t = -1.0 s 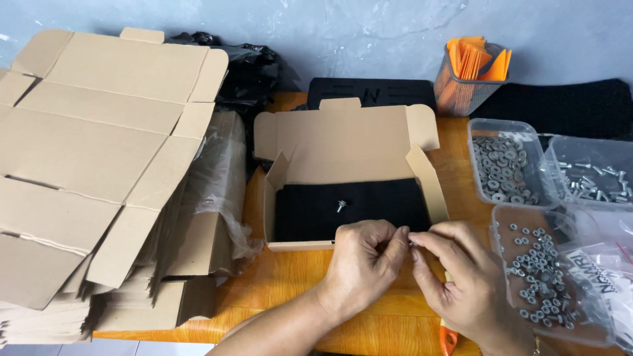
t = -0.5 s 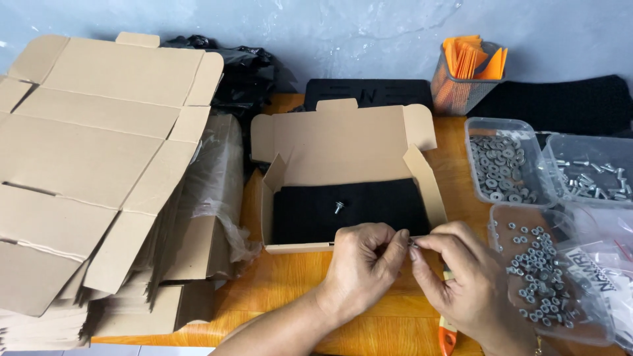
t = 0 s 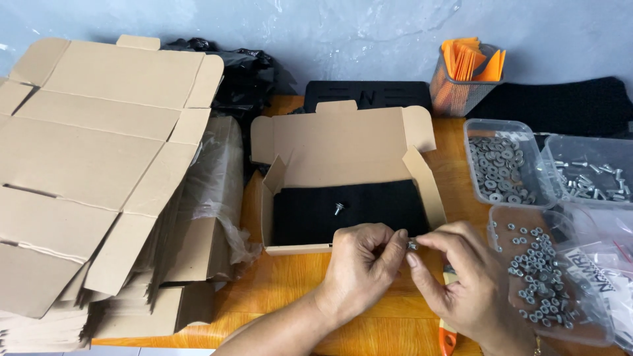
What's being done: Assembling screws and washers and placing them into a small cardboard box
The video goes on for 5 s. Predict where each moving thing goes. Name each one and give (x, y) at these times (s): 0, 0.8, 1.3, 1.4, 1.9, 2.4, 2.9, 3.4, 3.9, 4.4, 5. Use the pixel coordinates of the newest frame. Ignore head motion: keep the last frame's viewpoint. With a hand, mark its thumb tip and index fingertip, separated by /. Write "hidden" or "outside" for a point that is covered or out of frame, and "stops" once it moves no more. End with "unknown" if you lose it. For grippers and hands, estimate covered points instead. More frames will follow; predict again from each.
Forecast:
metal screw with washer and nut: (411, 244) (408, 247) (411, 246) (411, 247) (409, 247) (410, 248) (423, 250) (425, 250) (426, 253) (425, 251) (459, 243)
left hand: (404, 231)/(391, 261) (405, 232)/(395, 263) (405, 232)/(392, 262) (405, 232)/(395, 263) (406, 234)/(392, 264) (405, 233)/(399, 262) (411, 240)/(417, 252) (412, 244)/(420, 246) (413, 248)/(421, 250) (415, 249)/(422, 249) (376, 210)/(378, 206)
right hand: (412, 255)/(420, 241) (414, 255)/(414, 240) (411, 253)/(417, 240) (413, 253)/(416, 238) (415, 253)/(417, 245) (412, 256)/(415, 241) (432, 255)/(428, 244) (426, 258)/(429, 242) (432, 259)/(432, 247) (428, 259)/(433, 246) (458, 252)/(463, 243)

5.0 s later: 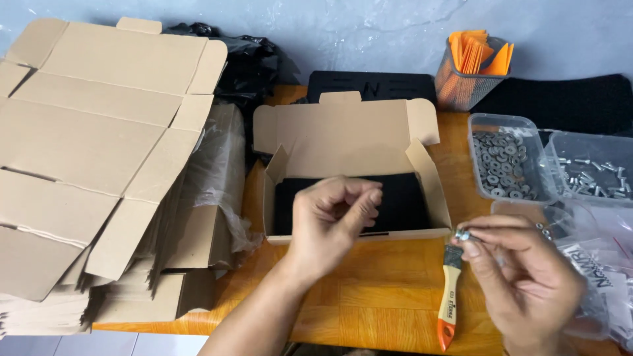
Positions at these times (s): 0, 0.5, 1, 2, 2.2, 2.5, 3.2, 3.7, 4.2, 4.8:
metal screw with washer and nut: (464, 235) (417, 245) (413, 233) (391, 211) (388, 206) (386, 202) (386, 200) (385, 201) (371, 200) (356, 198)
left hand: (381, 201)/(384, 197) (406, 240)/(417, 240) (403, 230)/(413, 229) (381, 208)/(389, 208) (377, 201)/(385, 202) (377, 201)/(388, 201) (378, 198)/(385, 199) (353, 214)/(343, 202) (333, 208)/(333, 197) (335, 202)/(341, 192)
right hand: (462, 244)/(468, 235) (419, 253)/(427, 239) (418, 241)/(425, 233) (393, 215)/(401, 211) (387, 211)/(395, 203) (386, 204)/(395, 206) (389, 206)/(394, 210) (388, 210)/(395, 203) (366, 192)/(365, 192) (358, 200)/(355, 191)

